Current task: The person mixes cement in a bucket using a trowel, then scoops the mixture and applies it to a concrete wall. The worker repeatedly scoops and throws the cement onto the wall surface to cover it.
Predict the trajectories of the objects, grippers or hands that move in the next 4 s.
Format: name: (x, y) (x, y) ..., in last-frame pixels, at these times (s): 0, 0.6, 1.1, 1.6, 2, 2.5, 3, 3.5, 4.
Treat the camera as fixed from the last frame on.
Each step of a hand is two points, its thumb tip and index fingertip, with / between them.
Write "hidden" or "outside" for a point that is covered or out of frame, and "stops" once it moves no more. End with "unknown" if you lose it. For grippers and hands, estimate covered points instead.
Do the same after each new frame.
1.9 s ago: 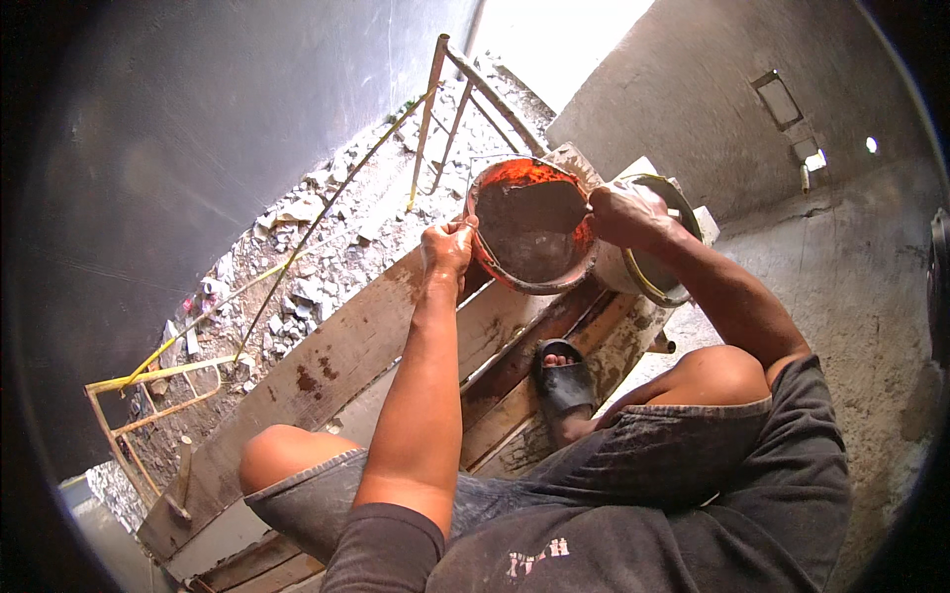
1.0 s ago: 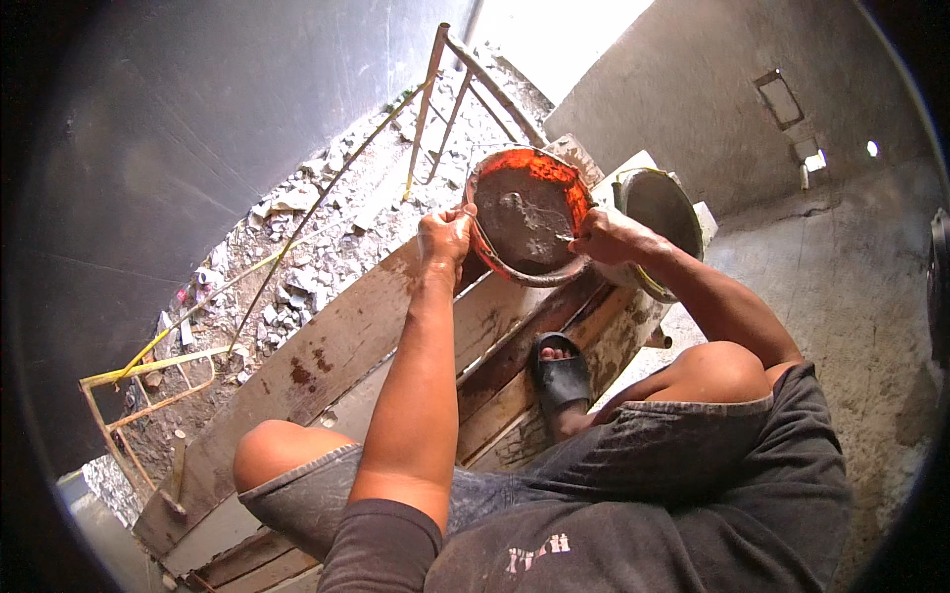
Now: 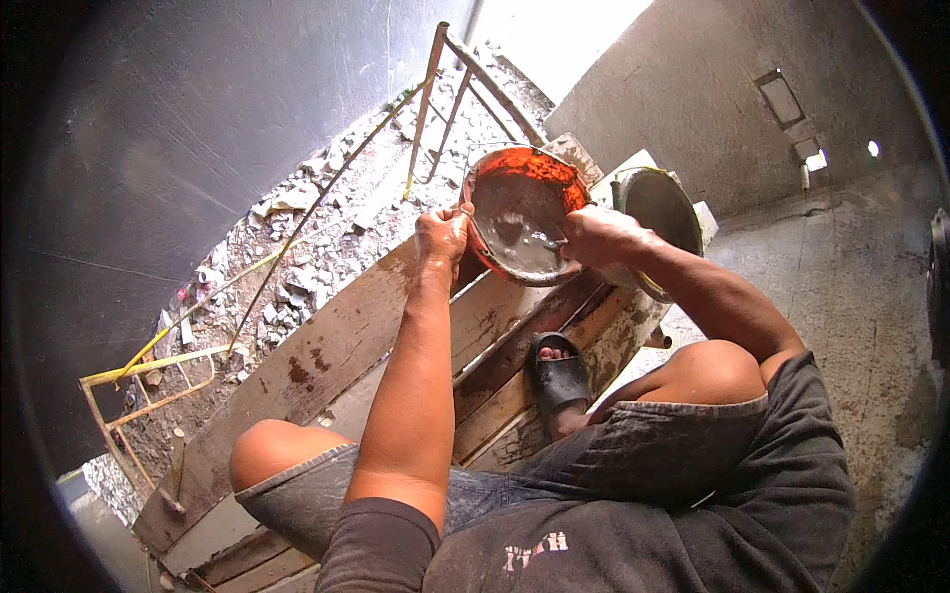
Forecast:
trowel with wooden handle: (561, 243) (567, 215) (570, 245) (573, 236) (579, 182) (541, 196) (577, 159) (561, 231) (563, 182)
right hand: (569, 251)/(578, 246) (568, 220)/(568, 218) (579, 255)/(592, 254) (585, 251)/(594, 246) (584, 199)/(598, 197) (545, 224)/(548, 218) (605, 179)/(605, 175) (578, 257)/(578, 254) (574, 202)/(582, 197)

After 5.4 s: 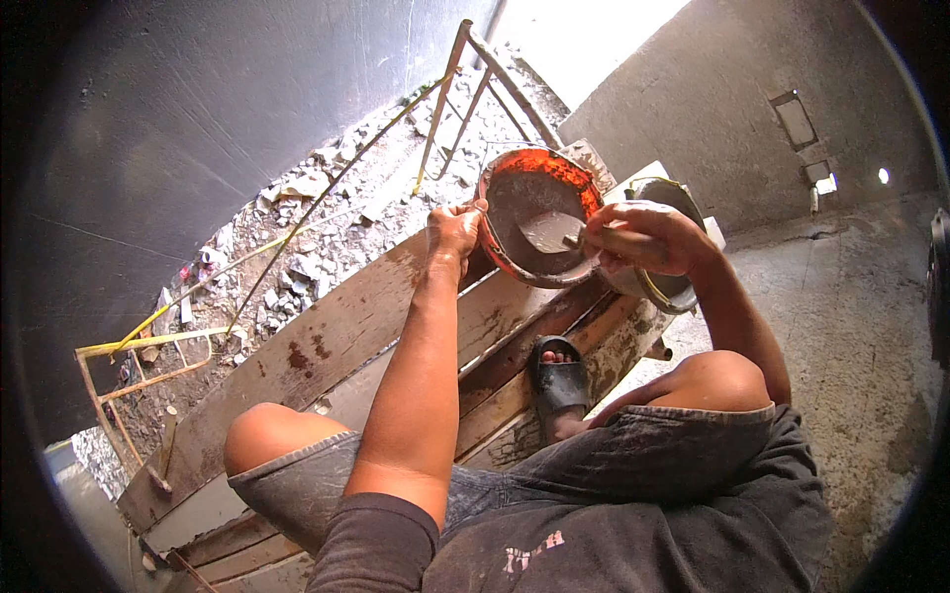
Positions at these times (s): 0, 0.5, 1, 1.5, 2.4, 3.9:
trowel with wooden handle: (574, 240) (582, 209) (590, 165) (556, 228) (570, 204) (569, 196)
left hand: (486, 201)/(480, 219) (478, 203)/(473, 215) (465, 213)/(464, 215) (468, 207)/(466, 218) stops
right hand: (625, 215)/(591, 223) (593, 192)/(595, 175) (595, 163)/(604, 161) (569, 254)/(577, 246) (590, 215)/(592, 214) (600, 194)/(599, 197)

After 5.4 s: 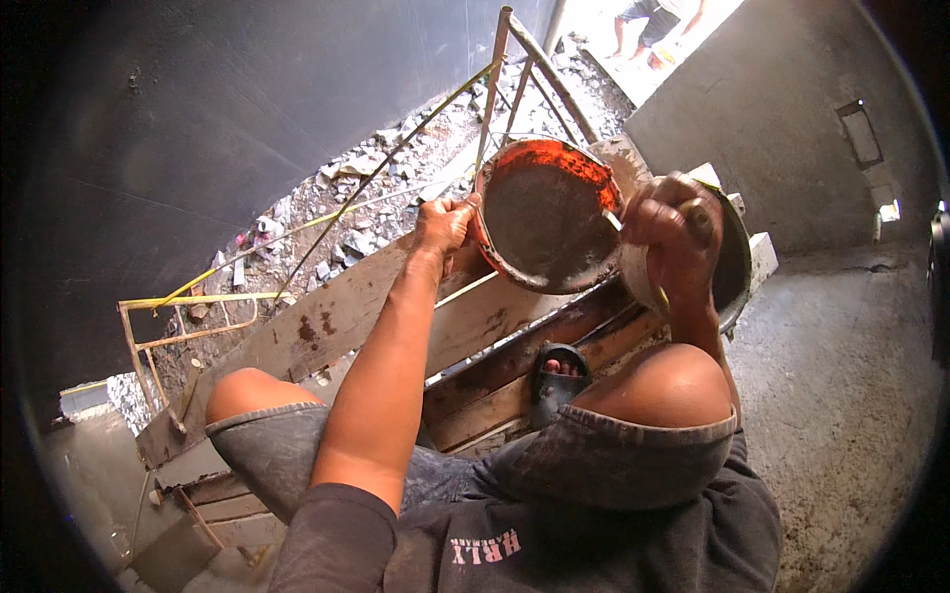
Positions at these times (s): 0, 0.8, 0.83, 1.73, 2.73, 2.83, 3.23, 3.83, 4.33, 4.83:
trowel with wooden handle: (615, 221) (601, 238) (601, 221) (594, 235) (599, 219) (607, 188) (595, 214) (573, 168) (623, 238) (582, 234)
right hand: (650, 217)/(648, 226) (619, 237)/(623, 238) (621, 229)/(626, 229) (628, 207)/(628, 215) (652, 182)/(655, 187) (648, 164)/(648, 162) (598, 215)/(601, 223) (603, 164)/(600, 159) (660, 238)/(661, 246) (614, 242)/(614, 241)

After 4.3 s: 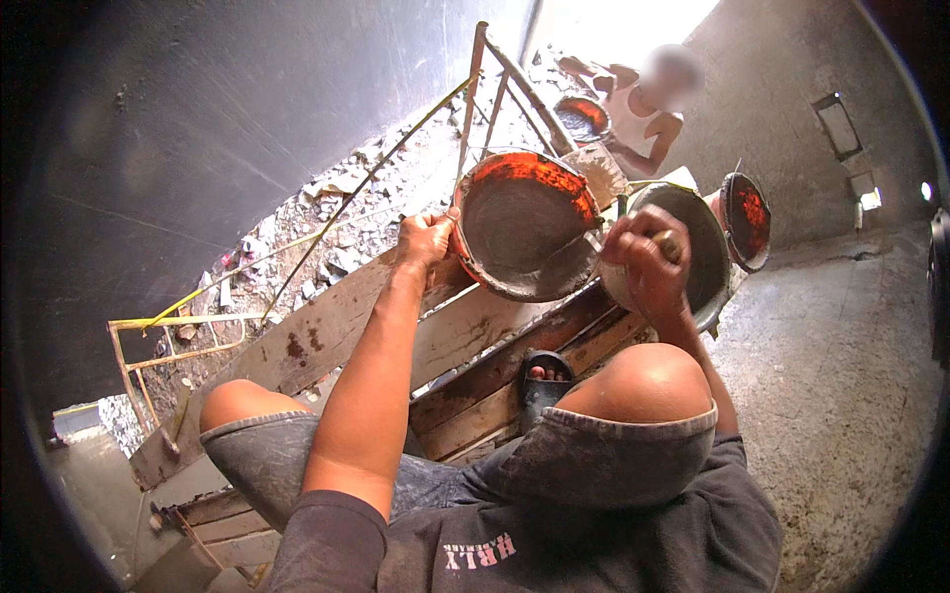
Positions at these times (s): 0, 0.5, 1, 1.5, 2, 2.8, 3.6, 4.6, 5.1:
orange bucket of cement: (525, 225) (526, 228) (550, 208) (556, 210) (547, 209) (530, 231) (525, 234) stops
trowel with wooden handle: (595, 242) (557, 241) hidden hidden hidden (555, 260) (578, 272) (591, 253) (589, 239)
left hand: (458, 210)/(451, 230) (458, 213)/(452, 235) (485, 196)/(478, 193) (488, 181)/(475, 177) (476, 185)/(466, 192) (465, 229)/(457, 254) (459, 231)/(455, 253) (569, 244)/(578, 221) (442, 180)/(427, 170)
right hand: (631, 239)/(634, 247) (588, 246)/(588, 246) (565, 198)/(571, 200) (375, 302)/(381, 297) (442, 251)/(446, 251) (582, 262)/(588, 261) (616, 257)/(615, 257) (607, 235)/(591, 218) (571, 254)/(576, 242)

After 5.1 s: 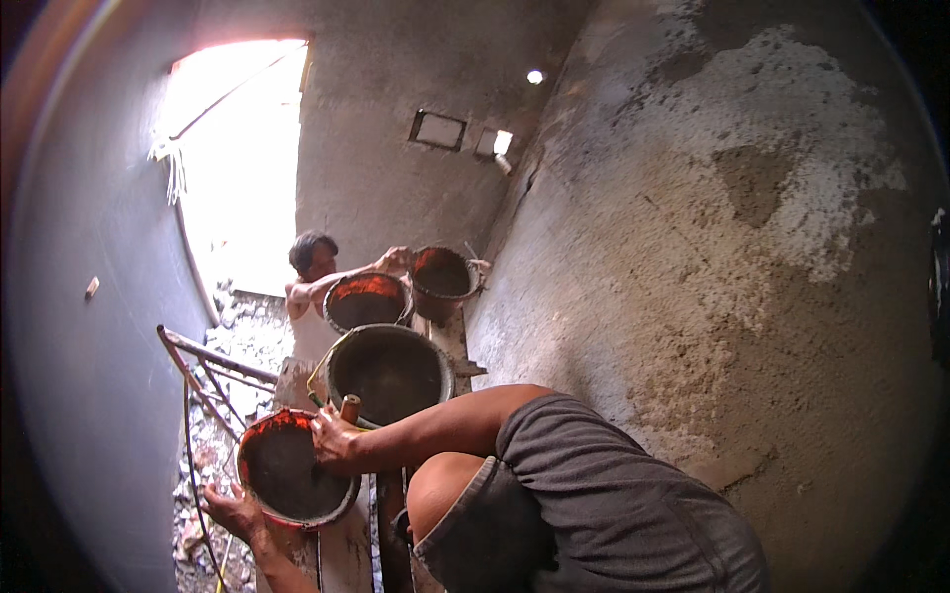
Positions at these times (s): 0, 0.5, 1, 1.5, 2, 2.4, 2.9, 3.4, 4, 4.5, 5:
trowel with wooden handle: (335, 430) (318, 417) (329, 483) (324, 440) (354, 478) (325, 427) (359, 477) (352, 460) (347, 433) (337, 450) (329, 465)
left hand: (230, 484)/(217, 485) (255, 488)/(264, 509) (270, 507)/(281, 522) (269, 506)/(284, 520) (272, 507)/(285, 517) (279, 505)/(286, 515) (270, 502)/(284, 514) (269, 499)/(287, 515) (286, 523)/(267, 498) (264, 501)/(273, 524) (272, 503)/(278, 528)
right hand: (336, 451)/(332, 440) (327, 454)/(324, 444) (355, 489)/(356, 486) (334, 459)/(334, 450) (364, 468)/(377, 459) (339, 443)/(335, 433) (367, 470)/(385, 464) (363, 466)/(361, 460) (357, 453)/(360, 446) (360, 466)/(360, 462) (348, 478)/(344, 477)

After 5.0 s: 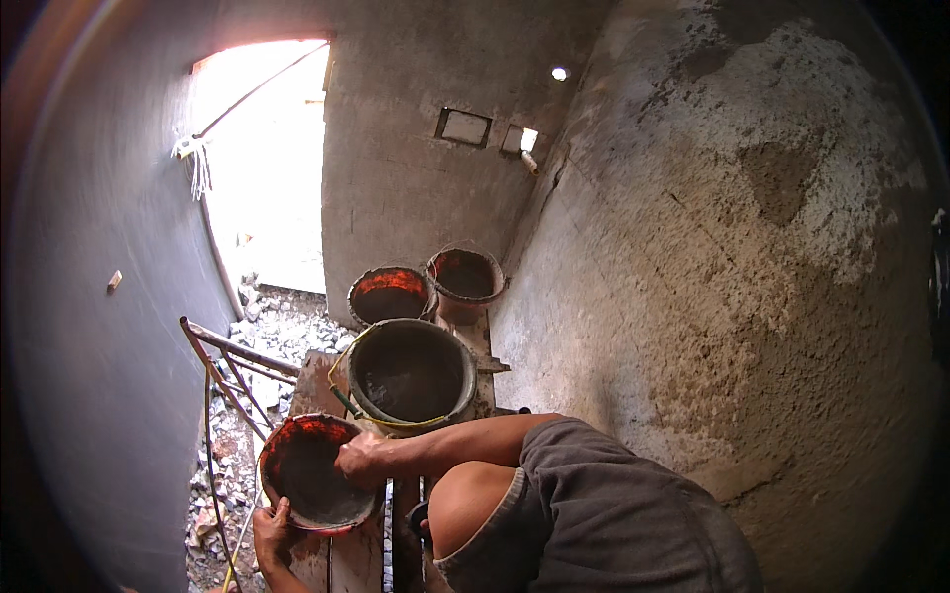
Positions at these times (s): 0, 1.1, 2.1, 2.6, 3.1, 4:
orange bucket of cement: (321, 473) (312, 488) (320, 510) (322, 523) (280, 583) (310, 118)
trowel with wooden handle: (341, 464) (351, 491) (349, 489) (350, 487) (322, 438) outside
left hand: (283, 499)/(287, 523) (264, 513)/(257, 507) (292, 540)/(288, 537) (293, 561)/(287, 556) outside unknown
right hand: (360, 477)/(356, 476) (378, 473)/(389, 476) (364, 475)/(362, 463) (355, 479)/(362, 478) (307, 432)/(327, 438) outside/(625, 8)

